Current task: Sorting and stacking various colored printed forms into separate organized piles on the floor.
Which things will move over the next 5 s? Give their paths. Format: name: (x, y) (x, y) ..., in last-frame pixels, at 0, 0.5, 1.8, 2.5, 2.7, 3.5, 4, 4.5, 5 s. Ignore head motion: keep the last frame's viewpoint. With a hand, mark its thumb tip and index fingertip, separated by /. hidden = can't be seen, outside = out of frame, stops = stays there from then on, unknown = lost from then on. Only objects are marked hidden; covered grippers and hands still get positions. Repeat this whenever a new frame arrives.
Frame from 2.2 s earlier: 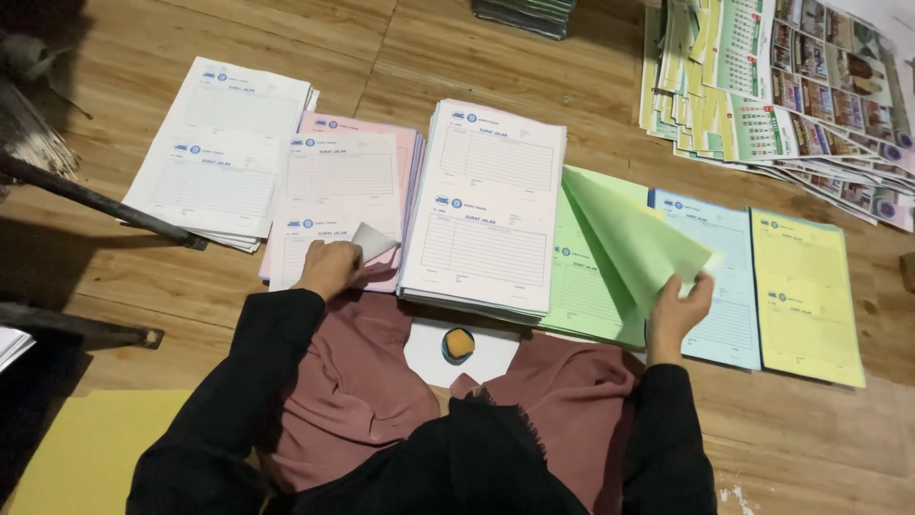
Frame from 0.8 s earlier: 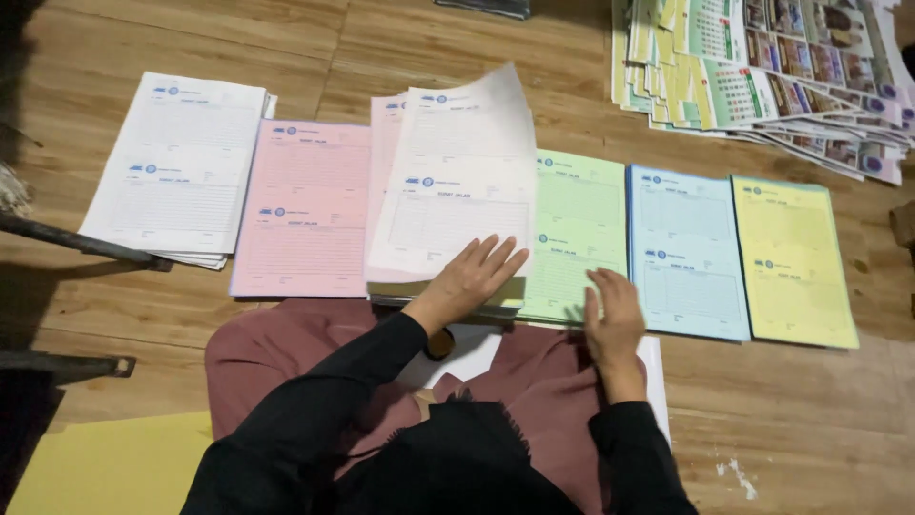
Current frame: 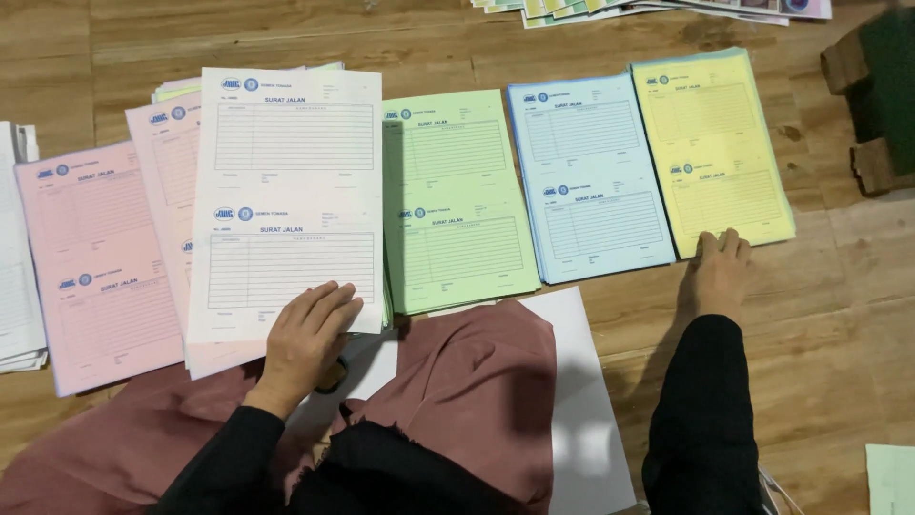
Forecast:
white printed form: (289, 205) (293, 198) (275, 225) (268, 227) (267, 226) (211, 244) stops
pink printed form: (174, 222) (178, 209) (167, 239) (155, 239) (158, 243) (115, 231) stops
yellow printed form: (712, 152) (742, 143) (623, 205) (561, 177) (493, 229) (465, 215) (452, 207) (469, 183) (465, 191)
blue printed form: (590, 177) (590, 177) (558, 170) (553, 83) (546, 165) hidden hidden hidden hidden
green printed form: (457, 200) (457, 200) (457, 200) (457, 200) (457, 200) (475, 260) (478, 255) (485, 238) (477, 231)
white printed form: (11, 243) (11, 243) (11, 243) (11, 243) (11, 243) (34, 206) (35, 225) (93, 221) (159, 247)
left hand: (347, 325)/(356, 300) (349, 320)/(360, 294) (354, 325)/(360, 305) (352, 325)/(356, 308) (354, 325)/(354, 308) (21, 313)/(4, 284) outside/(5, 353) (113, 322)/(120, 321) (183, 342)/(194, 328)
right hand: (702, 260)/(705, 239) (774, 186)/(795, 171) (609, 279)/(610, 270) (494, 226)/(497, 231) (447, 284)/(449, 280) (475, 296)/(467, 282) (459, 293)/(481, 283) (494, 258)/(503, 259) (495, 258)/(504, 257)

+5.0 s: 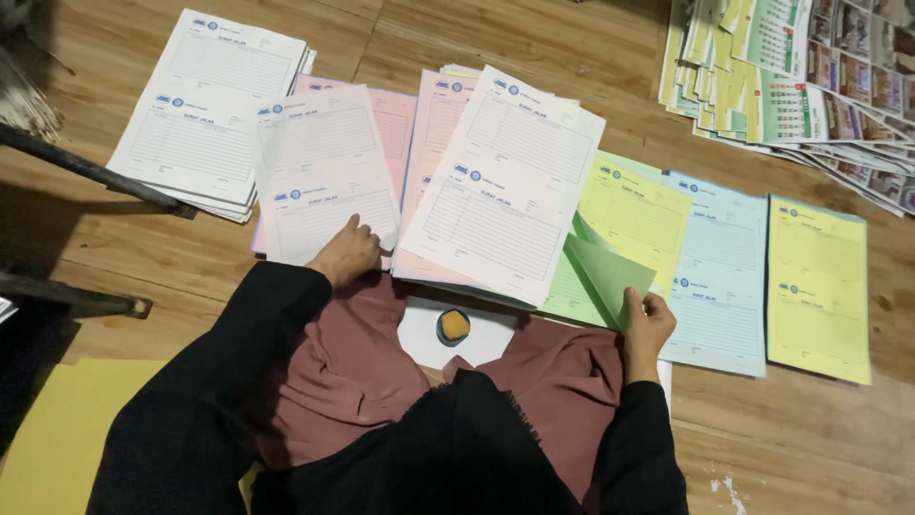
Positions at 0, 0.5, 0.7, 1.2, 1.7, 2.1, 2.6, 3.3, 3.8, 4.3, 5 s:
yellow printed form: (633, 229) (687, 190) (641, 177) (509, 192) (581, 169) (578, 182) hidden hidden hidden hidden hidden
green printed form: (608, 269) (667, 197) (632, 164) hidden hidden hidden hidden hidden hidden hidden hidden
white printed form: (326, 179) (312, 175) (318, 192) (327, 133) (491, 165) (495, 176) (496, 154) (491, 177) (491, 168) (488, 118) (498, 102)
pink printed form: (389, 150) (375, 161) (383, 178) (352, 123) (417, 158) (427, 155) hidden hidden hidden hidden hidden
thick stack of collated forms: (493, 193) (493, 193) (493, 193) (493, 193) (493, 193) (491, 190) (490, 176) (489, 186) (491, 185) (489, 154) (504, 144)
left hand: (356, 253)/(367, 246) (354, 243)/(345, 242) (351, 251)/(350, 254) (312, 169)/(290, 116) (520, 280)/(546, 267) (442, 137)/(412, 124) (436, 110)/(411, 119) (428, 201)/(397, 200) (439, 106)/(423, 115) (516, 183)/(488, 102) (495, 224)/(459, 171)
right hand: (629, 292)/(636, 295) (713, 192)/(735, 191) (634, 173)/(620, 166) (431, 267)/(426, 256) (584, 263)/(585, 249) (581, 166)/(599, 177) (585, 141)/(596, 156) (558, 227)/(577, 228) (566, 147)/(585, 152) (550, 70)/(571, 59) (575, 143)/(598, 120)

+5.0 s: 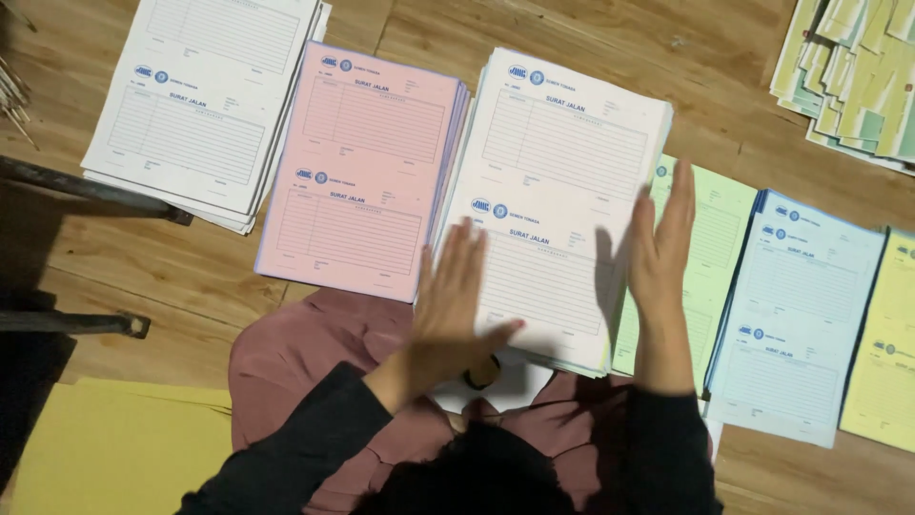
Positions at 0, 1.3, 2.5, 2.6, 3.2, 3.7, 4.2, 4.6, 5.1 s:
white printed form: (555, 205) (535, 198) (544, 201) (538, 197) (532, 196) (534, 205) (530, 211) (531, 207) (526, 214)
thick stack of collated forms: (552, 209) (530, 223) (540, 226) (534, 223) (528, 225) stops
left hand: (533, 318)/(488, 228) (412, 301)/(409, 268) (457, 298)/(435, 234) (438, 322)/(425, 260) (433, 336)/(428, 308) (452, 309)/(441, 312) (435, 339)/(426, 341) (442, 352)/(438, 359) (435, 345)/(429, 354)
right hand: (647, 200)/(681, 162) (519, 365)/(545, 331) (529, 334)/(543, 330) (538, 331)/(540, 329) (534, 338)/(536, 320) (514, 354)/(537, 321) (521, 347)/(538, 329) (540, 338)/(533, 314) (529, 352)/(522, 323)

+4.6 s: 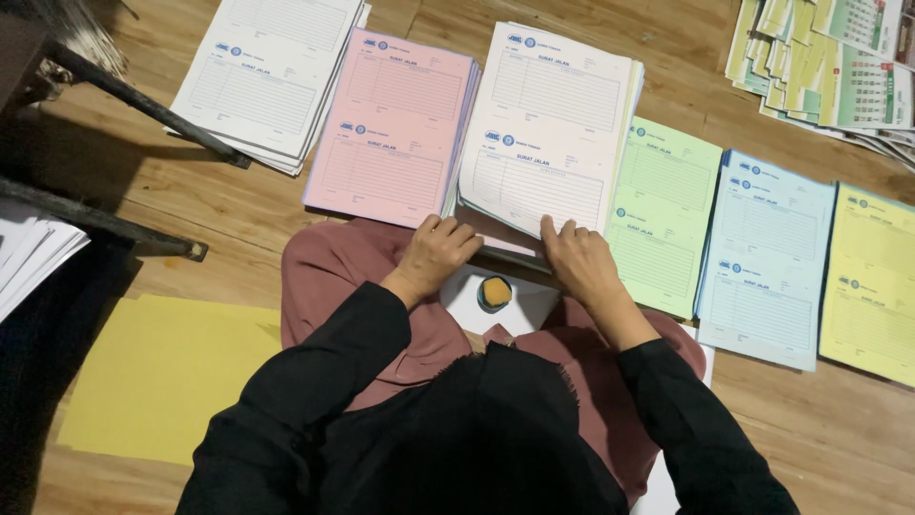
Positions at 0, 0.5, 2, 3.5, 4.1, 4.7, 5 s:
yellow printed form: (872, 286) (872, 286) (872, 286) (891, 258) (874, 277) outside (821, 266)
left hand: (478, 236)/(474, 241) (471, 230)/(467, 236) (473, 116)/(451, 135) (506, 309)/(518, 285) (507, 314)/(516, 299) stops
right hand: (557, 242)/(551, 220) (549, 247)/(543, 220) (655, 190)/(651, 202) (842, 308)/(850, 316) (886, 361)/(895, 362) outside (772, 328)/(783, 312)

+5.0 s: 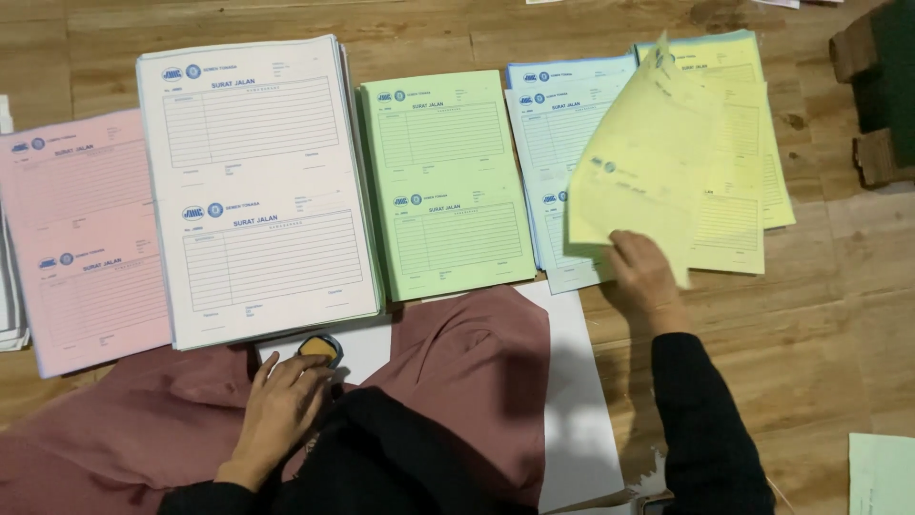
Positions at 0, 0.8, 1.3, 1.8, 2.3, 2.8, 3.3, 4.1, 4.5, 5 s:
yellow printed form: (640, 169) (495, 144) (434, 210) (439, 175) (452, 176) (441, 175) (450, 176) (233, 219) (241, 243) (363, 199)
blue printed form: (558, 179) (540, 152) hidden hidden hidden hidden hidden hidden hidden hidden
green printed form: (448, 185) (448, 185) (448, 185) (457, 245) (461, 242) (452, 244) (458, 225) (212, 153) hidden hidden
white printed form: outside outside outside (1, 209) outside (105, 231) (106, 260) (87, 261) (11, 173) (279, 179)
pink printed form: (83, 240) (83, 240) (83, 240) (83, 240) (83, 240) (83, 240) (142, 211) (105, 249) outside (152, 226)
left hand: (323, 390)/(326, 373) (327, 399)/(326, 391) (37, 320)/(17, 302) (1, 299)/outside outside (190, 337)/(189, 302) (161, 342)/(159, 326) (61, 334)/(28, 309) (71, 284)/(24, 253) (346, 300)/(360, 286)
right hand: (606, 264)/(606, 248) (464, 224)/(470, 230) (442, 297)/(445, 288) (474, 268)/(491, 263) (482, 254)/(493, 251) (481, 254)/(490, 249) (502, 246)/(510, 246) (205, 315)/(181, 309) (223, 378)/(201, 347) (593, 270)/(592, 260)

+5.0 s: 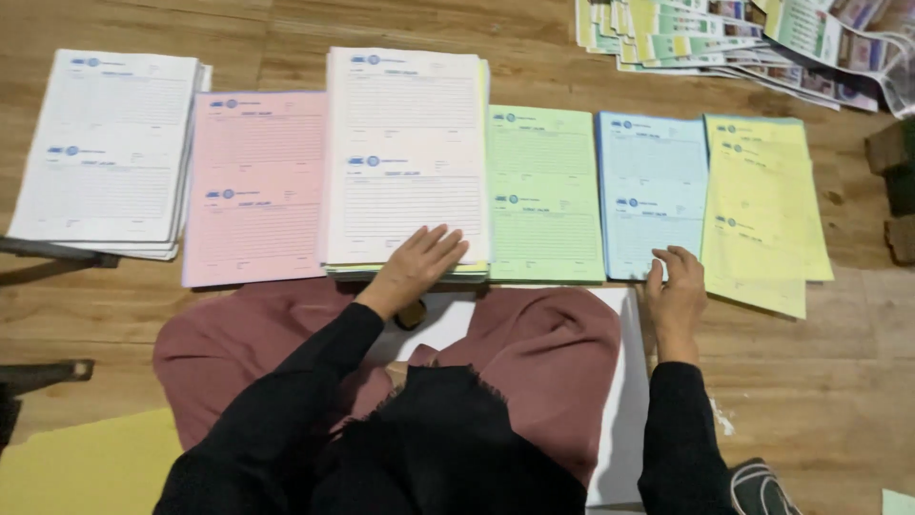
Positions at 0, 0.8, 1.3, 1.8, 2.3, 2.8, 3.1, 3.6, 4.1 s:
white printed form: (407, 157) (449, 135) (447, 131) (432, 138) (419, 146) (388, 151) (379, 151) (392, 155) (397, 169)
pink printed form: (330, 164) (372, 138) (369, 136) (354, 145) (339, 150) (311, 159) (304, 160) hidden hidden
yellow printed form: (755, 225) (746, 182) (676, 196) (667, 207) (681, 166) (554, 182) (553, 177) (537, 186) (536, 192)
blue printed form: (653, 196) (653, 196) (653, 196) (608, 188) (646, 155) (498, 160) (498, 152) (530, 95) (524, 119)
right hand: (655, 263)/(655, 254) (747, 228)/(759, 211) (633, 270)/(633, 258) (642, 272)/(639, 270) (677, 187)/(689, 183) (516, 258)/(512, 255) (533, 252)/(531, 245) (526, 249)/(525, 251) (519, 243)/(496, 228)

